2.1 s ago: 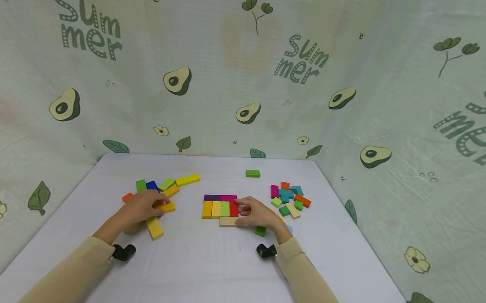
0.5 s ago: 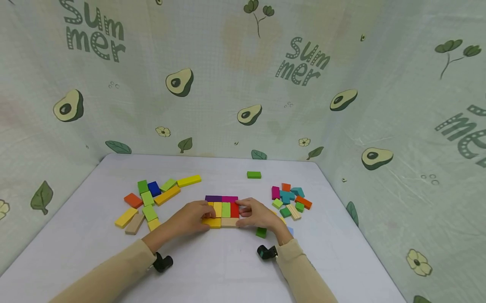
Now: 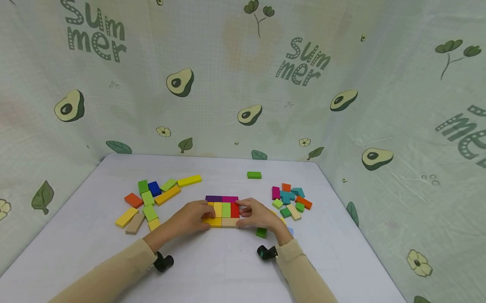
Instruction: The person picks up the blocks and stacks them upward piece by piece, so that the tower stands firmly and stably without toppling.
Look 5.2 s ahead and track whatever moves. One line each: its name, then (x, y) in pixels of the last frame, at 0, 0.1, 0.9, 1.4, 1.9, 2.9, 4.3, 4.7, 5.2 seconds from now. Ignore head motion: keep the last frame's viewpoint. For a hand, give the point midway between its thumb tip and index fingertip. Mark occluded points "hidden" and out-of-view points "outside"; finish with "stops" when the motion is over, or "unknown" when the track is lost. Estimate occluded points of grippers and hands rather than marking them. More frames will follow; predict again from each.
light green block: (169, 184) (169, 184) (169, 184) (169, 184) (169, 184) (170, 184) (205, 204) (210, 208) (211, 207)
left hand: (212, 226) (213, 226) (201, 207) (183, 186) (170, 184) (171, 186) (208, 207) (213, 211) (214, 211)

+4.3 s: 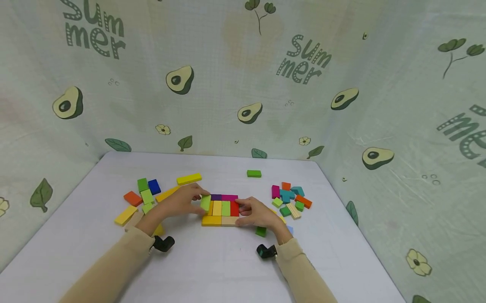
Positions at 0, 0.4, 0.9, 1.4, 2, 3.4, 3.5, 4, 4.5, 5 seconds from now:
magenta block: (276, 192) (276, 192) (276, 192) (276, 192) (276, 192) (276, 192) (276, 192) (274, 190) (256, 194) (236, 205)
right hand: (236, 214) (236, 214) (236, 214) (236, 214) (236, 214) (277, 190) (277, 191) (274, 191) (255, 195) (234, 206)

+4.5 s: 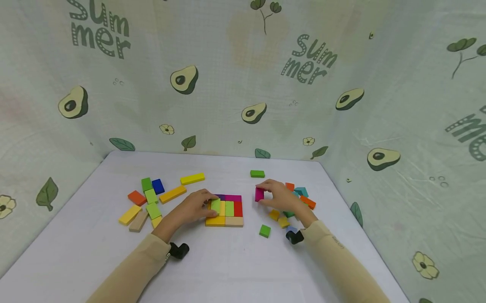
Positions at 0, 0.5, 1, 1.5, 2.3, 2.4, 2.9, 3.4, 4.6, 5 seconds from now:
magenta block: (260, 194) (240, 205) (236, 207) stops
long orange-yellow block: (173, 194) (173, 194) (173, 194) (173, 194) (173, 194) (173, 194) (173, 194) (173, 194) (211, 195) (223, 198)
left hand: (218, 209) (219, 209) (219, 209) (219, 209) (219, 209) (219, 209) (208, 197) (174, 193) (210, 197) (222, 200)
right hand: (259, 196) (238, 206) stops

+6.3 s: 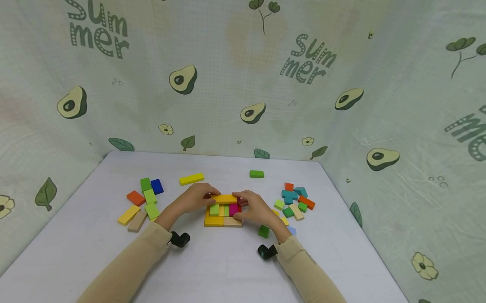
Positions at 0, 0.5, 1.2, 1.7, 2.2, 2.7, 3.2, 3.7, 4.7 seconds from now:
long bright yellow block: (192, 178) (192, 178) (192, 178) (192, 178) (192, 178) (193, 179) (195, 181) (209, 188) (224, 206)
left hand: (218, 201) (218, 202) (218, 207) (215, 202) (193, 178) (188, 181) (190, 182) (204, 192) (220, 210)

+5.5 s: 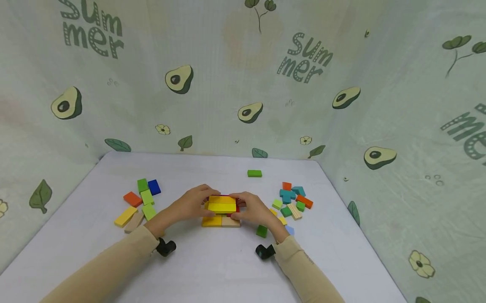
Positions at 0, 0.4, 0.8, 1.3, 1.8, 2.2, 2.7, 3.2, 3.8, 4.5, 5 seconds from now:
dark blue block: (154, 187) (154, 187) (154, 187) (154, 187) (154, 187) (154, 186) (156, 186) (180, 185) (210, 196) (219, 202) (219, 202)
left hand: (217, 208) (216, 208) (216, 209) (209, 203) (170, 184) (154, 189) (157, 189) (181, 187) (213, 199) (222, 204) (221, 205)

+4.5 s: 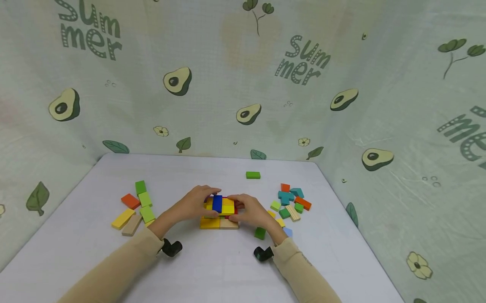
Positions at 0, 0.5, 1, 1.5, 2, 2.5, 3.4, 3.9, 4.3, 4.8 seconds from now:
striped natural wood block: (293, 213) (293, 213) (293, 213) (293, 213) (293, 213) (293, 213) (292, 215) (274, 203) (241, 201) (228, 203)
right hand: (228, 210) (228, 210) (228, 210) (228, 210) (251, 205) (289, 213) (293, 219) (274, 207) (240, 205) (226, 205)

